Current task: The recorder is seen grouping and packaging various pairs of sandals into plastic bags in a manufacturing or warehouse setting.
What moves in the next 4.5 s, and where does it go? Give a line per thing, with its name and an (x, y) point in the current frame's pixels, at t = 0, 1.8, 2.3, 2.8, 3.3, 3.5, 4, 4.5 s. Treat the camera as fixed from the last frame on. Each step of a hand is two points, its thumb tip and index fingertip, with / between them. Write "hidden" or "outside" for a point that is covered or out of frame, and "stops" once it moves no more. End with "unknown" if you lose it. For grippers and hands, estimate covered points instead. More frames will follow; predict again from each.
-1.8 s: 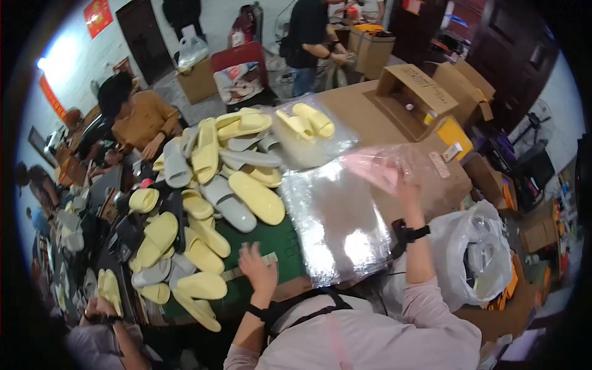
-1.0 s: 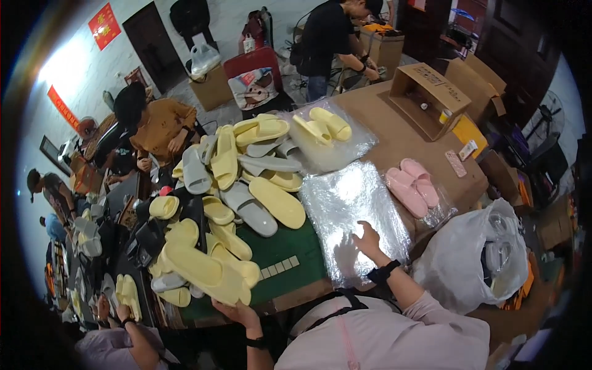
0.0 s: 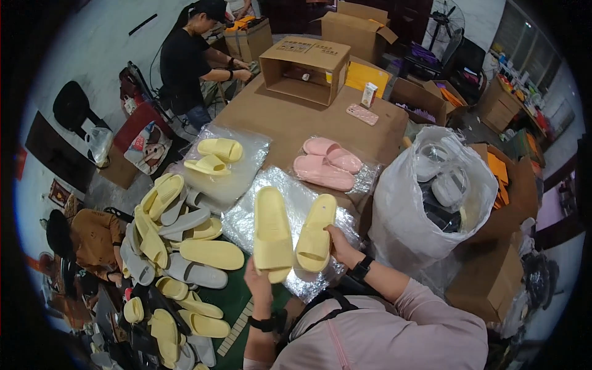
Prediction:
pair of yellow sandals: (294, 234) (279, 222) (286, 219) (318, 250) (328, 283) (342, 267) (321, 247) (286, 246)
clear plastic bag: hidden hidden hidden (272, 225) (284, 224) (284, 227) (284, 236) (282, 243)
left hand: (270, 264)/(262, 253) (264, 248)/(274, 247) (280, 259)/(276, 252) (298, 279)/(293, 262) (291, 257)/(291, 253) (294, 256)/(293, 250) (316, 266)/(318, 255) (273, 245)/(278, 238)
right hand: (324, 228)/(316, 232) (279, 236)/(282, 217) (292, 222)/(290, 222) (336, 236)/(326, 240) (340, 259)/(335, 269) (349, 253)/(344, 256) (332, 250)/(327, 238) (307, 246)/(306, 215)

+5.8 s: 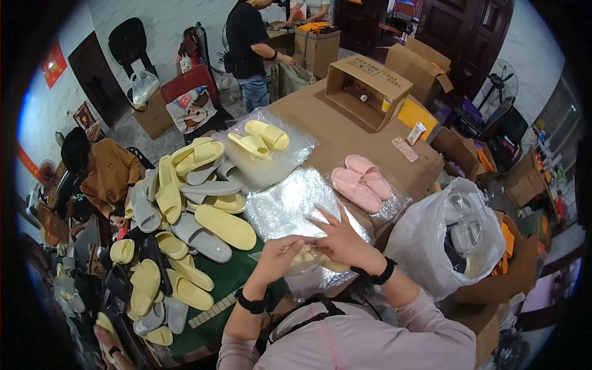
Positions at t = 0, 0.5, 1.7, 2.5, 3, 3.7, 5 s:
pair of yellow sandals: (314, 256) (349, 153) (358, 162) stops
pair of yellow sandals: (191, 282) (191, 282) (191, 282) (190, 278) (276, 236) (301, 241) (305, 232)
clear plastic bag: (313, 259) (347, 155) (358, 164) stops
left hand: (301, 240)/(309, 238) (293, 257)/(267, 253) (240, 265)/(214, 262) (204, 306)/(204, 292) (294, 300)/(280, 276) (325, 281)/(324, 278) (295, 299)/(296, 289)
right hand: (319, 247)/(318, 245) (376, 175)/(372, 173) (299, 284)/(294, 269) (300, 285)/(294, 267) (311, 273)/(309, 259) (334, 280)/(330, 274) (297, 237)/(302, 230)

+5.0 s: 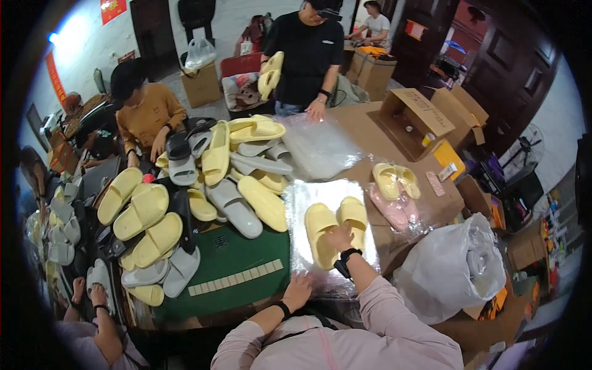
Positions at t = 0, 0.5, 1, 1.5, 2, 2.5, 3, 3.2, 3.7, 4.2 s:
pair of yellow sandals: (336, 229) (346, 243) (356, 291) (351, 300) (351, 303) (364, 280) (351, 242) (338, 242) (371, 196) (418, 149)
clear plastic bag: hidden hidden (332, 226) (332, 226) (332, 226) (329, 230) (340, 232) (332, 233) (355, 200) (411, 154)
left hand: (307, 291)/(310, 283) (307, 284)/(314, 273) (309, 273)/(313, 264) (313, 282)/(315, 266) (316, 263)/(320, 255) (335, 267)/(340, 257) (351, 283)/(361, 275) (335, 253)/(340, 244) (363, 232)/(362, 213) (330, 269)/(328, 255)
right hand: (326, 232)/(331, 228) (349, 249)/(349, 242) (366, 298)/(360, 290) (360, 306)/(352, 301) (361, 308)/(353, 302) (360, 287)/(357, 281) (340, 251)/(344, 247) (336, 252)/(335, 240) (388, 192)/(388, 187) (434, 150)/(436, 146)

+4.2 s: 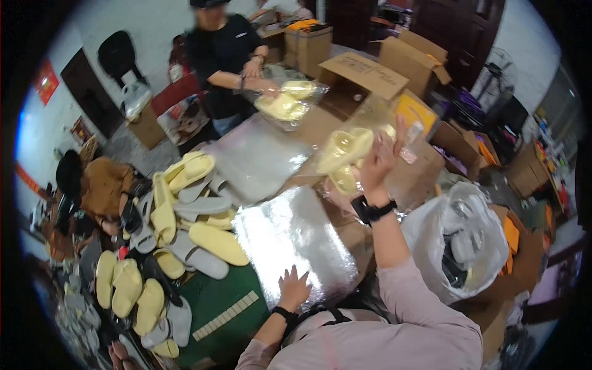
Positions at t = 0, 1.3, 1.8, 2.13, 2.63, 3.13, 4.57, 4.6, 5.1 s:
bagged pair of pink sandals: (340, 200) hidden hidden hidden hidden hidden (471, 234) (466, 237) (454, 205)
pair of yellow sandals: (345, 179) (345, 179) (345, 179) (345, 179) (345, 123) (359, 158) stops
pair of yellow sandals: (347, 148) (356, 179) (351, 180) (344, 179) (366, 153) (527, 203) (456, 270) (451, 273) (463, 253)
single yellow sandal: (219, 243) (259, 226) (303, 242) stops
large white sack: (456, 242) (456, 242) (456, 242) (456, 242) (456, 242) (456, 242) (414, 277) (413, 279) (422, 253)
clear plastic bag: (353, 143) (355, 180) (350, 180) (343, 179) (358, 154) (516, 197) (453, 273) (450, 276) (465, 256)
left hand: (309, 284)/(304, 270) (268, 248)/(248, 240) (296, 284)/(291, 265) (310, 304)/(312, 293) (300, 299)/(304, 288) (368, 279)/(370, 263) (408, 237)/(410, 239) (410, 237)/(412, 239) (435, 234)/(430, 235)
right hand: (373, 138)/(375, 132) (362, 206)/(389, 206) (380, 195)/(403, 195) (362, 196)/(362, 196) (373, 174)/(382, 163) (520, 235)/(524, 220) (488, 285)/(495, 262) (483, 285)/(489, 262) (480, 275)/(481, 243)

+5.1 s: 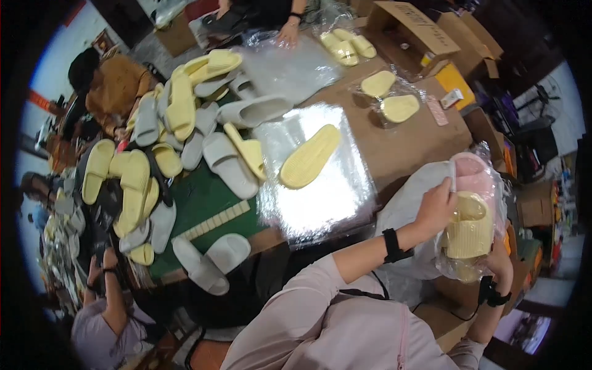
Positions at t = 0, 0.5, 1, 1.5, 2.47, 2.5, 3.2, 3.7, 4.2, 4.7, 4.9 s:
bagged pair of pink sandals: (475, 178) (470, 185) (485, 201) (503, 210) stops
pair of yellow sandals: (390, 96) (390, 96) (390, 96) (390, 96) (390, 96) (390, 96) (390, 96) (390, 96) (384, 105) (386, 82) (422, 51)
pair of yellow sandals: (468, 231) (453, 229) (463, 234) (482, 234) (426, 233) (434, 234) (445, 235) (449, 245) (438, 259) (435, 252) (438, 247)
large white sack: (426, 217) (442, 241) (445, 235) (446, 232) (463, 232) (464, 233) (462, 227) (464, 227) (457, 234) stops
clear plastic bag: (390, 96) (390, 96) (390, 96) (390, 96) (390, 96) (390, 96) (390, 96) (390, 96) (384, 105) (386, 82) (422, 51)
clear plastic bag: (468, 236) (451, 234) (461, 236) (481, 236) (426, 233) (434, 234) (445, 235) (449, 245) (438, 259) (435, 252) (438, 247)
left hand: (452, 193)/(447, 192) (425, 197)/(423, 197) (436, 188)/(428, 187) (438, 187)/(430, 188) (434, 196)/(425, 201) (433, 197)/(424, 202) (425, 205)/(419, 201) (432, 162)/(428, 152) (367, 93)/(359, 107) (372, 81)/(368, 81) (398, 55)/(397, 54)
right hand: (476, 262)/(487, 231) (469, 251)/(484, 212) (480, 245)/(499, 213) (497, 233)/(523, 201) (422, 210)/(430, 199) (436, 210)/(449, 195) (454, 241)/(478, 218) (407, 242)/(415, 232) (391, 258)/(393, 254) (388, 250)/(393, 243) (387, 244)/(395, 236)

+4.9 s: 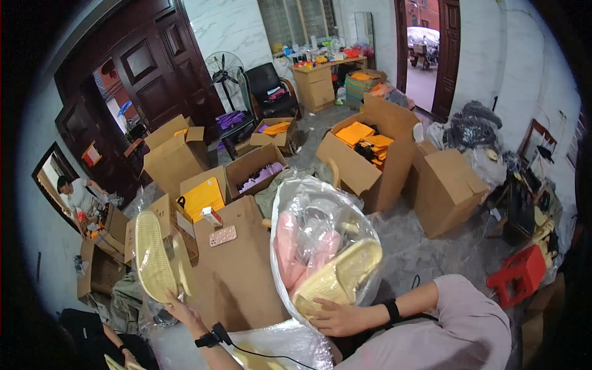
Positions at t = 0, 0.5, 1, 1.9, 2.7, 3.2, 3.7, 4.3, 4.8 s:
bagged pair of pink sandals: (302, 250) (302, 250) (302, 250) (302, 250) (302, 250) (322, 257) (319, 258) (429, 273) (497, 279)
pair of yellow sandals: (163, 259) (315, 245) (320, 259) (341, 230) (365, 238) (343, 242) (341, 224) (417, 225) (472, 227)
pair of yellow sandals: (337, 276) (320, 294) (320, 300) (321, 309) (321, 309) (347, 312) (340, 284) (425, 279) (462, 256)
large white sack: (324, 252) (329, 254) (330, 225) (336, 249) (348, 262) (346, 245) (351, 250) (453, 249) (520, 247)
clear plastic bag: (163, 259) (321, 245) (326, 256) (344, 233) (367, 241) (346, 242) (341, 224) (417, 225) (472, 227)
clear plastic bag: (337, 276) (320, 294) (320, 300) (321, 309) (321, 309) (347, 312) (340, 284) (425, 279) (462, 256)
left hand: (167, 292)/(167, 287) (261, 275)/(261, 265) (271, 291)/(268, 288) (272, 311)/(271, 317) (290, 344)/(292, 348) (316, 339)/(311, 344) (363, 316)/(366, 317) (476, 275)/(465, 279) (514, 222)/(509, 220)
right hand: (329, 333)/(322, 327) (327, 332)/(317, 325) (330, 219)/(307, 195) (367, 222)/(358, 202) (351, 250)/(330, 216) (328, 216)/(308, 213) (295, 208)/(289, 212) (325, 218)/(315, 227) (409, 290)/(404, 303)

